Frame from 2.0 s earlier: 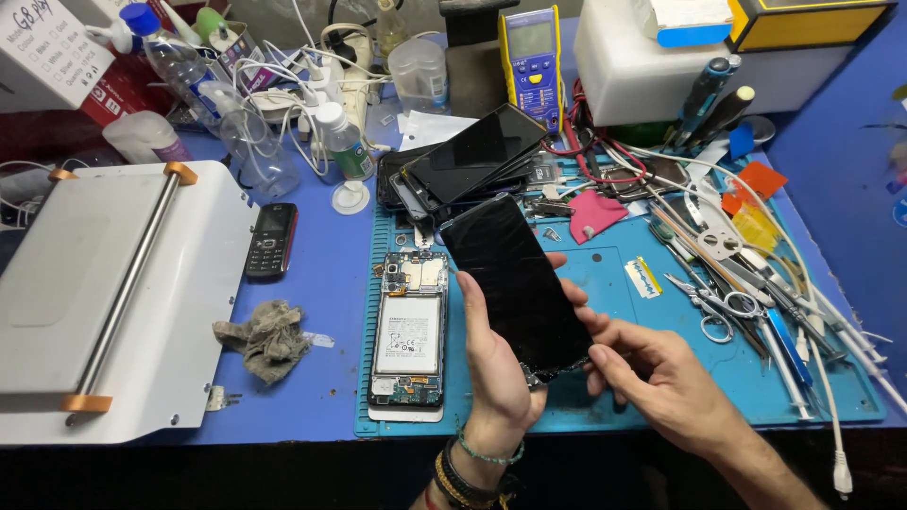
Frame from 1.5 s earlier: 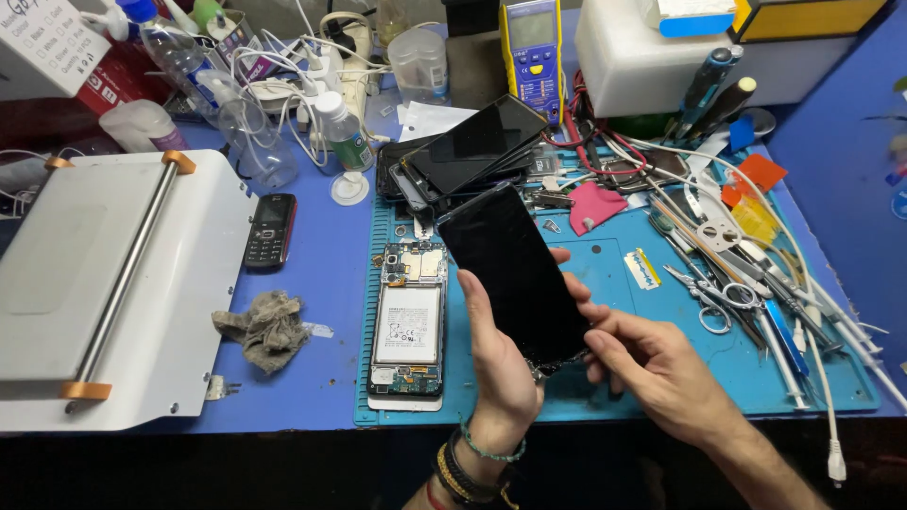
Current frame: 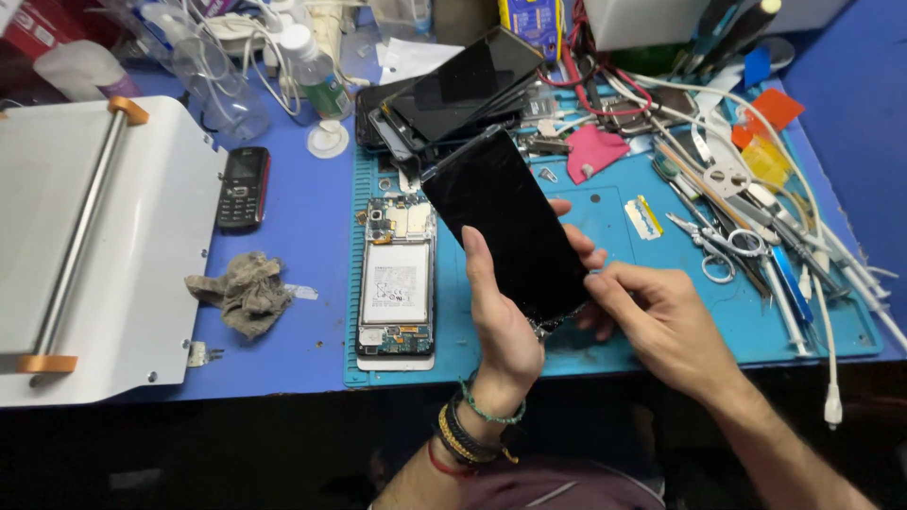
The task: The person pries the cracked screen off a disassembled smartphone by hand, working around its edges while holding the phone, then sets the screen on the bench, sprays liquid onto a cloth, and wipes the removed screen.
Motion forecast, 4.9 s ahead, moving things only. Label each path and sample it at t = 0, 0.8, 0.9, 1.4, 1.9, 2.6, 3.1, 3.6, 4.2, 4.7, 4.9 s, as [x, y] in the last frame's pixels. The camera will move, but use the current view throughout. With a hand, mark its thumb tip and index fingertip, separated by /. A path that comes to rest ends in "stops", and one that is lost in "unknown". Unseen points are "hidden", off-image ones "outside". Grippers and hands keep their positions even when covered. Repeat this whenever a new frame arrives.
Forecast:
black smartphone with cracked screen: [510, 227] [486, 234] [486, 239] [489, 243] [494, 246] [481, 242] [516, 237] [492, 251] [486, 253] [483, 255] [495, 253]
left hand: [459, 233]/[562, 204] [452, 248]/[539, 205] [452, 247]/[531, 211] [457, 248]/[533, 213] [463, 254]/[539, 218] [447, 253]/[518, 204] [515, 256]/[564, 206] [457, 234]/[524, 212] [456, 238]/[515, 214] [461, 240]/[511, 216] [478, 245]/[537, 220]
right hand: [595, 286]/[582, 313] [596, 297]/[579, 297] [600, 298]/[575, 296] [597, 299]/[578, 299] [599, 301]/[580, 296] [593, 342]/[579, 328] [611, 281]/[600, 288] [596, 303]/[579, 302] [601, 319]/[582, 292] [585, 334]/[585, 326] [600, 280]/[593, 317]

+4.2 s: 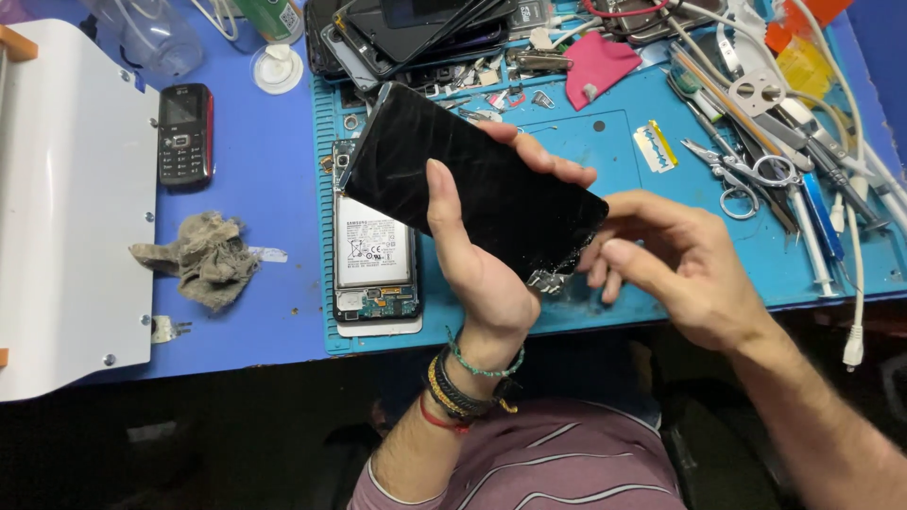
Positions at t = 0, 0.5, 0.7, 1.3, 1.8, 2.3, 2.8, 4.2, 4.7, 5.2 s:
left hand: [432, 169]/[507, 133] [438, 172]/[502, 136] [461, 177]/[535, 140] [437, 178]/[503, 137] [434, 173]/[501, 136] [431, 162]/[502, 135] [436, 175]/[512, 140] [457, 175]/[496, 125] [460, 178]/[520, 137] [459, 177]/[502, 127]
right hand: [609, 257]/[587, 225] [590, 273]/[590, 264] [609, 210]/[599, 253] [581, 283]/[583, 237] [595, 253]/[580, 265] [598, 238]/[583, 263] [588, 250]/[579, 245] [600, 239]/[570, 274] [603, 247]/[571, 276] [591, 256]/[570, 272]

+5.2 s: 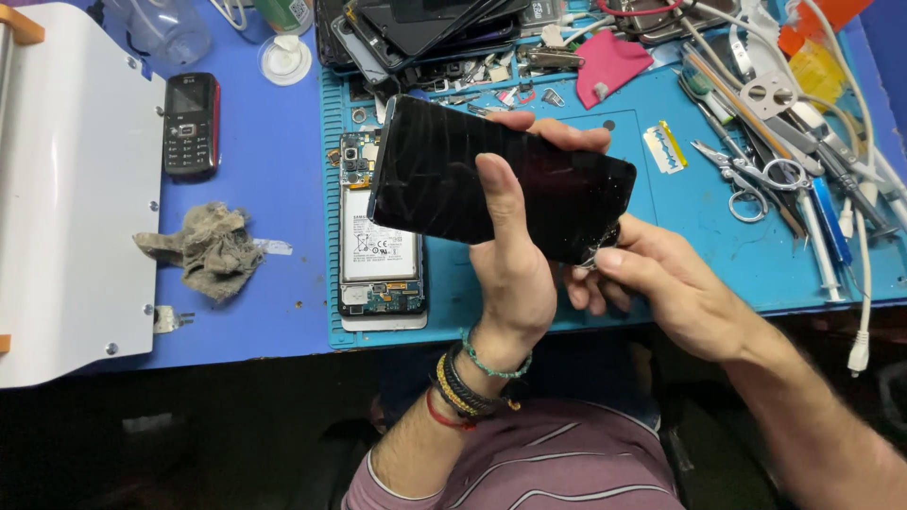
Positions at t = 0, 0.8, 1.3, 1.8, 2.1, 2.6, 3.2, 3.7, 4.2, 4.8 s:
left hand: [481, 170]/[525, 119] [501, 178]/[539, 124] [500, 176]/[541, 126] [500, 174]/[544, 124] [474, 161]/[526, 119] [470, 156]/[522, 112] [479, 158]/[529, 122] [477, 159]/[528, 117] [466, 155]/[531, 118] [472, 161]/[565, 145]
right hand: [606, 255]/[583, 270] [574, 271]/[578, 276] [573, 272]/[582, 283] [578, 277]/[584, 279] [599, 273]/[577, 273] [607, 248]/[571, 279] [612, 241]/[581, 280] [619, 238]/[586, 287] [617, 254]/[584, 294] [618, 253]/[583, 291]

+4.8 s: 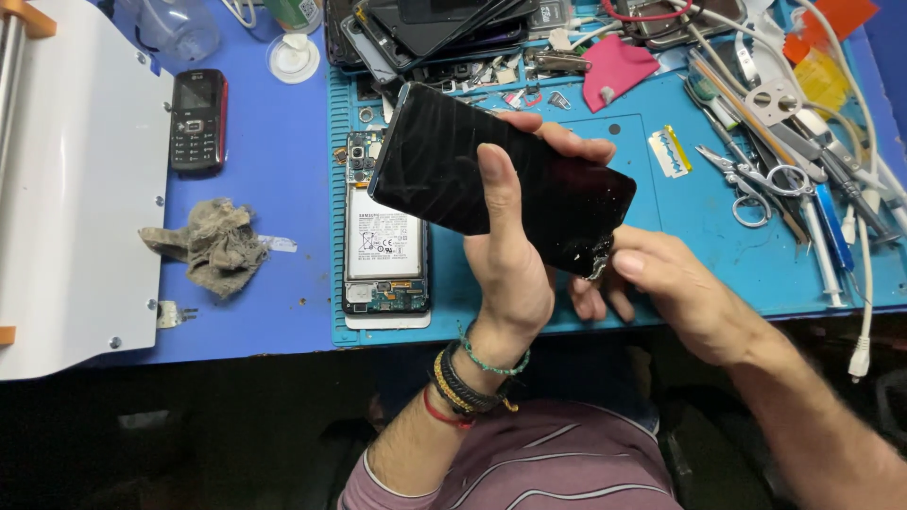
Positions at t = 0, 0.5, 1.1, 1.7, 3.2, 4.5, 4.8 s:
left hand: [479, 159]/[572, 144] [474, 154]/[539, 113] [473, 151]/[534, 116] [477, 153]/[541, 118] [450, 153]/[509, 115] [467, 148]/[537, 119] [458, 145]/[525, 120]
right hand: [621, 253]/[586, 291] [618, 271]/[588, 292] [629, 247]/[591, 287] [625, 258]/[587, 297] [618, 263]/[592, 296] [602, 254]/[596, 292] [589, 267]/[576, 299]

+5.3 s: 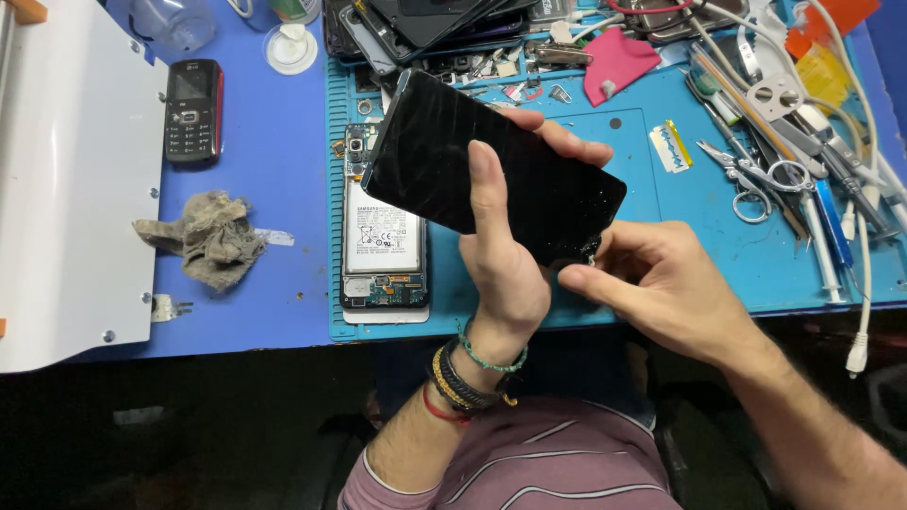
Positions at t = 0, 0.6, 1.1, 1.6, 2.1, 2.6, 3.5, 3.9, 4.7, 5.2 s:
left hand: [472, 154]/[536, 120] [466, 156]/[529, 122] [457, 153]/[514, 121] [452, 149]/[508, 118] [444, 148]/[500, 117] [474, 156]/[524, 122] [475, 151]/[517, 118] [465, 153]/[509, 118] [463, 151]/[504, 116] [469, 149]/[512, 110]
right hand: [576, 283]/[595, 290] [598, 262]/[594, 282] [620, 231]/[584, 263] [610, 238]/[582, 276] [599, 249]/[585, 283] [592, 267]/[589, 267] [590, 267]/[581, 265] [612, 252]/[588, 276] [622, 249]/[642, 230] [655, 253]/[614, 269]

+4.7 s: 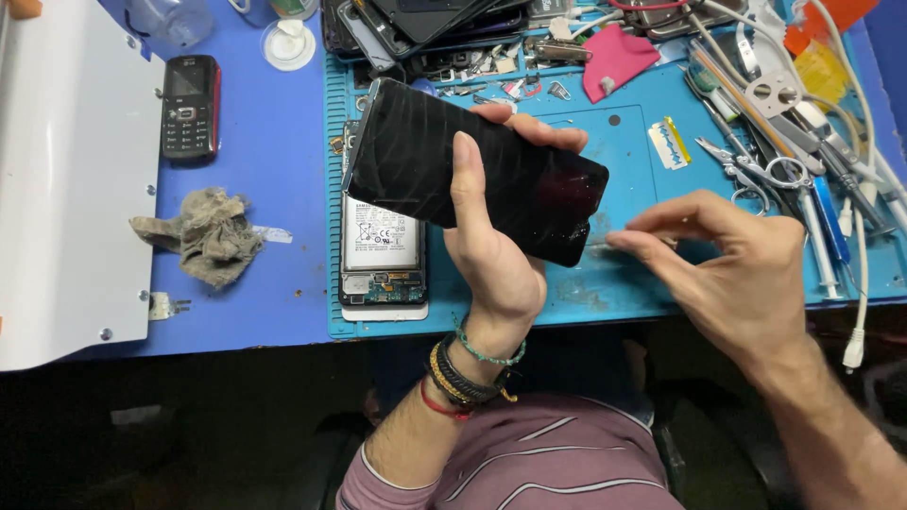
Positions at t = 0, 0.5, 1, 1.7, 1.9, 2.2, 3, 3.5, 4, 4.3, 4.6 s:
black smartphone with cracked screen: [475, 171] [476, 169] [480, 169] [496, 174] [485, 170] [493, 172] [504, 171] [526, 187] [527, 198] [500, 178] [508, 185]
left hand: [460, 146]/[501, 111] [466, 144]/[510, 104] [476, 147]/[522, 108] [523, 168]/[541, 121] [477, 149]/[519, 113] [500, 156]/[533, 116] [532, 159]/[540, 111] [586, 184]/[576, 124] [591, 201]/[572, 122] [529, 172]/[540, 115] [539, 187]/[548, 119]
right hand: [621, 246]/[640, 226] [654, 250]/[612, 265] [670, 243]/[646, 236] [577, 251]/[597, 261] [609, 217]/[588, 250] [591, 234]/[596, 247] [590, 243]/[607, 239] [582, 249]/[601, 225] [580, 252]/[592, 228] [626, 208]/[598, 229] [604, 215]/[599, 237]

